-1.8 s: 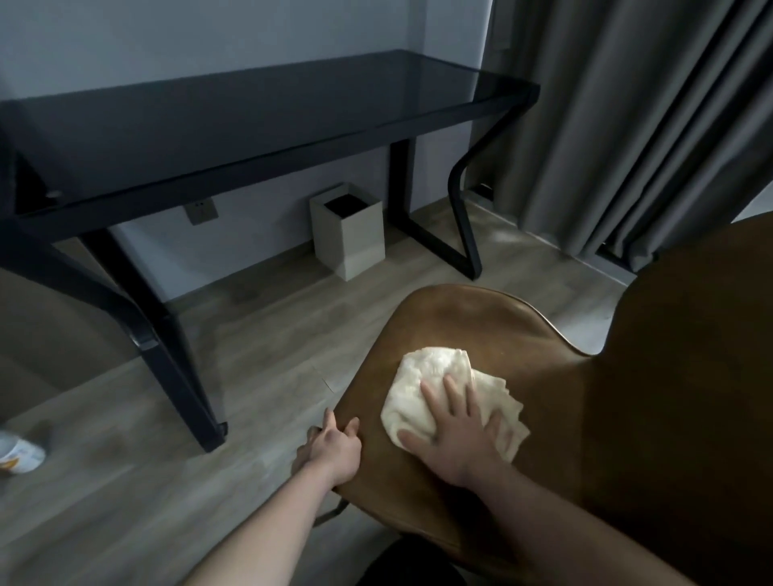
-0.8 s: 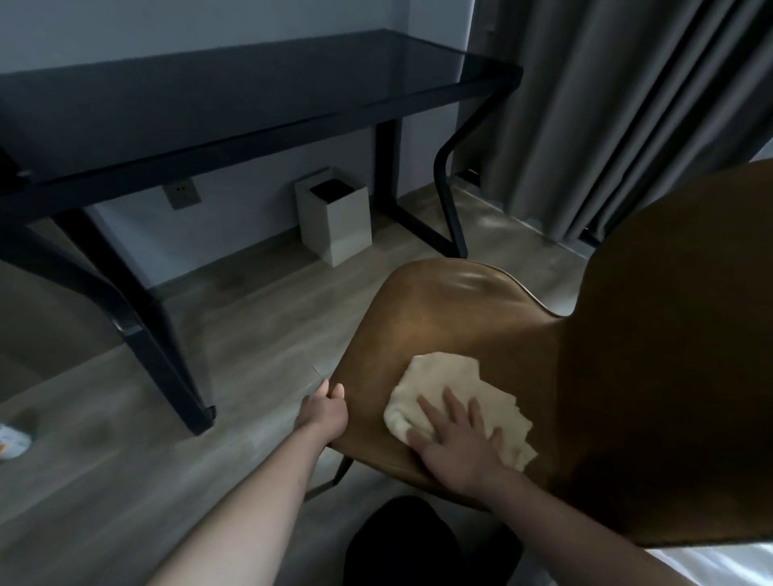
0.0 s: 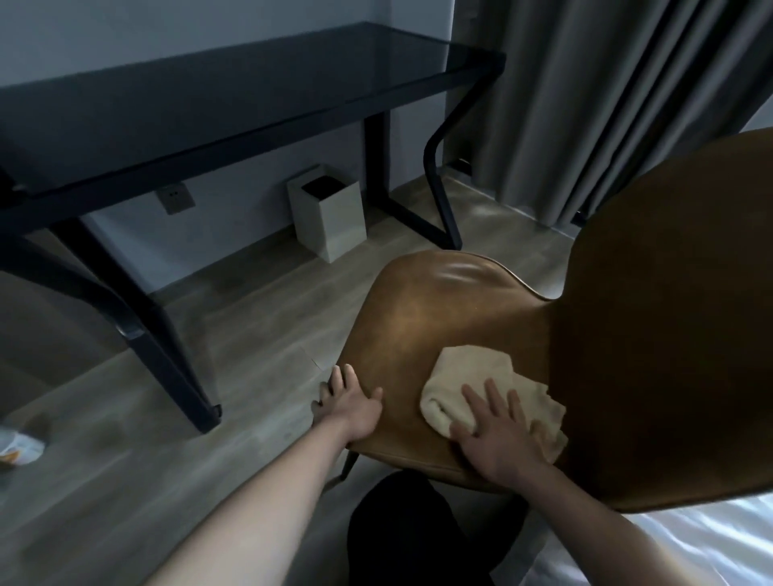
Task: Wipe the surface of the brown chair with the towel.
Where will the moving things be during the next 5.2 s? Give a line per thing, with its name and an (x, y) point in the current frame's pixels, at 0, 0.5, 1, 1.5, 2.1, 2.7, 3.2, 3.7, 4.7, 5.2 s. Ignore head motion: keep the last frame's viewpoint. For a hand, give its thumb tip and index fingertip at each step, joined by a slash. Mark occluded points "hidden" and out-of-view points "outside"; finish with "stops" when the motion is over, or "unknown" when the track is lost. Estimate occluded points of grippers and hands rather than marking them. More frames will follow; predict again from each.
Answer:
cream towel: (489, 396) (443, 310) (475, 373) (493, 303) (492, 364) (428, 285) (421, 365) (417, 305) (483, 308) (492, 335)
left hand: (376, 384)/(346, 363) (378, 385)/(347, 358) (381, 383)/(348, 357) (379, 382)/(350, 355) (380, 381)/(349, 355) (380, 378)/(350, 352) (346, 387)/(340, 357) (361, 373)/(339, 359) stops
right hand: (451, 416)/(463, 381) (405, 330)/(417, 297) (436, 391)/(451, 359) (446, 308)/(477, 290) (451, 378)/(472, 351) (384, 301)/(406, 276) (387, 395)/(392, 359) (379, 326)/(394, 293) (438, 314)/(469, 295) (458, 347)/(479, 323)

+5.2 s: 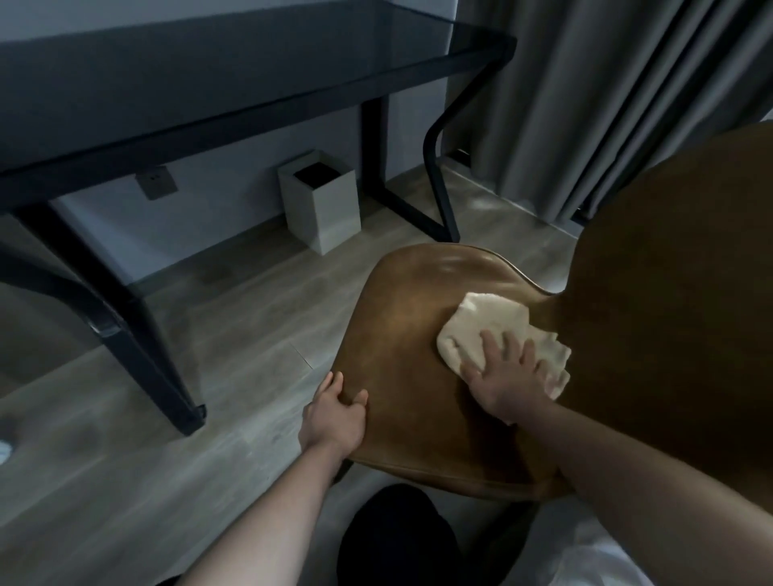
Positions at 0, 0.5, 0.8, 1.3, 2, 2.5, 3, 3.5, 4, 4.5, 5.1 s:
cream towel: (501, 344) (495, 361) (494, 305) (475, 393) (441, 296) (477, 399) (458, 408) (358, 317) (350, 412) (577, 379) (531, 195)
brown leather chair: (560, 359) (560, 359) (560, 359) (560, 359) (560, 359) (559, 353) (544, 346) (488, 301) (514, 307) (462, 288) (443, 294)
left hand: (362, 386)/(338, 369) (362, 386)/(338, 368) (361, 385)/(338, 367) (362, 387)/(339, 370) (358, 373)/(337, 355) (354, 405)/(308, 392) (349, 384)/(321, 379) (303, 247)/(306, 236) (541, 284)/(538, 242) (365, 220)/(377, 207) (305, 249)/(337, 218)
right hand: (465, 358)/(486, 331) (441, 364)/(480, 340) (444, 317)/(475, 293) (430, 422)/(450, 381) (396, 316)/(416, 289) (452, 417)/(457, 405) (425, 435)/(435, 409) (333, 345)/(344, 324) (326, 409)/(314, 393) (613, 380)/(615, 321) (439, 260)/(425, 134)

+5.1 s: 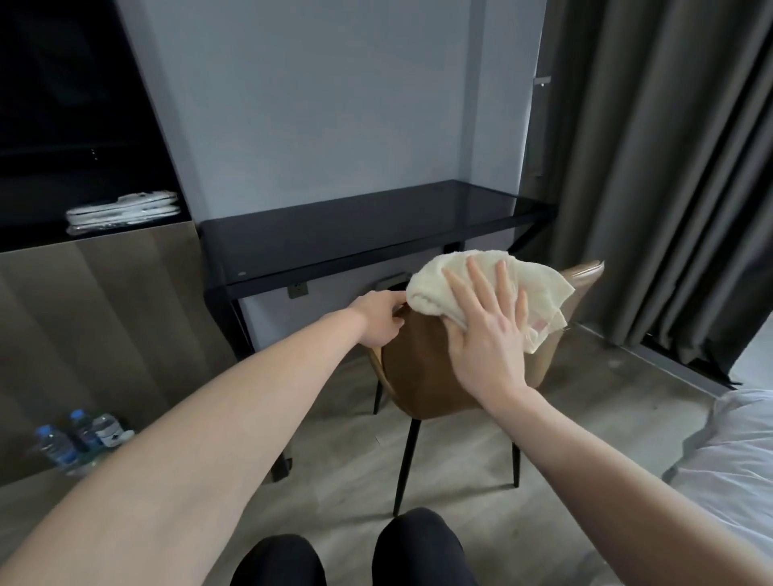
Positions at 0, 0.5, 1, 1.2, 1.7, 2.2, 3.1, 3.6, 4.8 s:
cream towel: (489, 294) (540, 275) (553, 273) (576, 259) (507, 278) (601, 275) (578, 307) (468, 326) (467, 347)
left hand: (400, 313)/(415, 303) (421, 296)/(419, 289) (435, 296)/(441, 292) (435, 297)/(439, 291) (433, 300)/(440, 299) (434, 299)/(437, 291) (435, 288)/(440, 299) (435, 279)/(435, 313) (441, 281)/(439, 310)
right hand: (455, 318)/(448, 271) (502, 275)/(513, 245) (549, 270)/(551, 244) (591, 246)/(598, 232) (481, 285)/(508, 257) (606, 265)/(608, 268) (593, 279)/(606, 311) (473, 296)/(471, 331) (478, 316)/(460, 346)

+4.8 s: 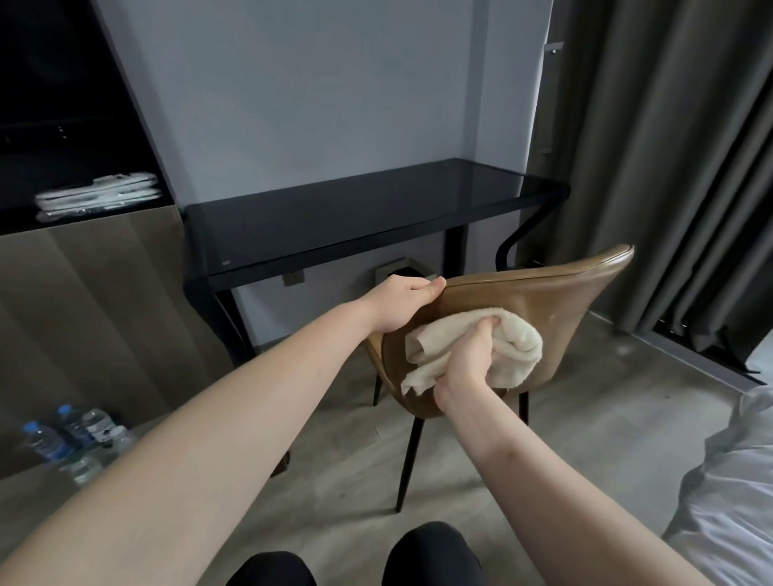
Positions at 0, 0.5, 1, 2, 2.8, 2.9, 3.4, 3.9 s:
cream towel: (476, 347) (474, 337) (472, 327) hidden (494, 360) (487, 381) (539, 327) (518, 324)
left hand: (447, 274)/(444, 306) (437, 274)/(424, 300) (448, 274)/(422, 315) (439, 274)/(425, 300) (438, 273)/(445, 293) (436, 274)/(445, 291) (438, 273)/(443, 290) (419, 277)/(431, 294)

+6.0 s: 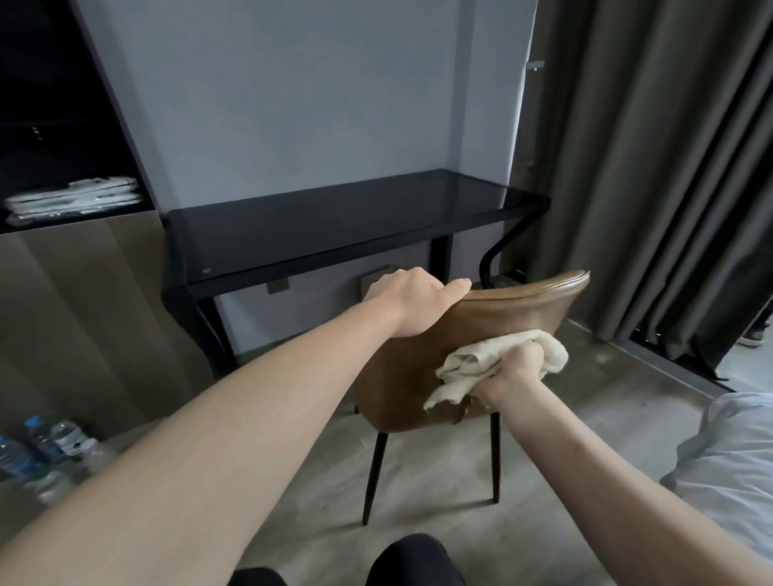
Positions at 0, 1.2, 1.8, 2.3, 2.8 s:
cream towel: (498, 362) (492, 400) (577, 289) (518, 399) (576, 314)
right hand: (512, 346)/(474, 350) (503, 380)/(490, 380) (577, 280)/(579, 284) (525, 373)/(511, 384) (575, 298)/(557, 302)

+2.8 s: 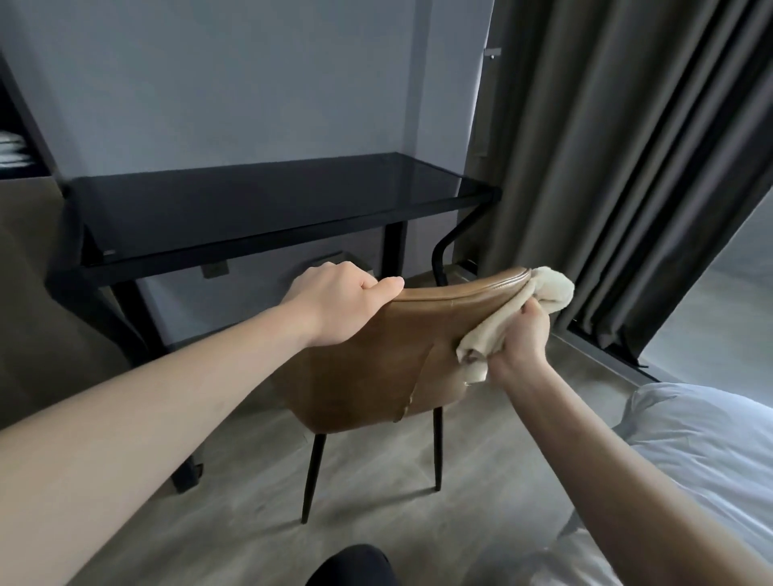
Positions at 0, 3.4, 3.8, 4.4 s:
cream towel: (516, 313) hidden (446, 418) (493, 335)

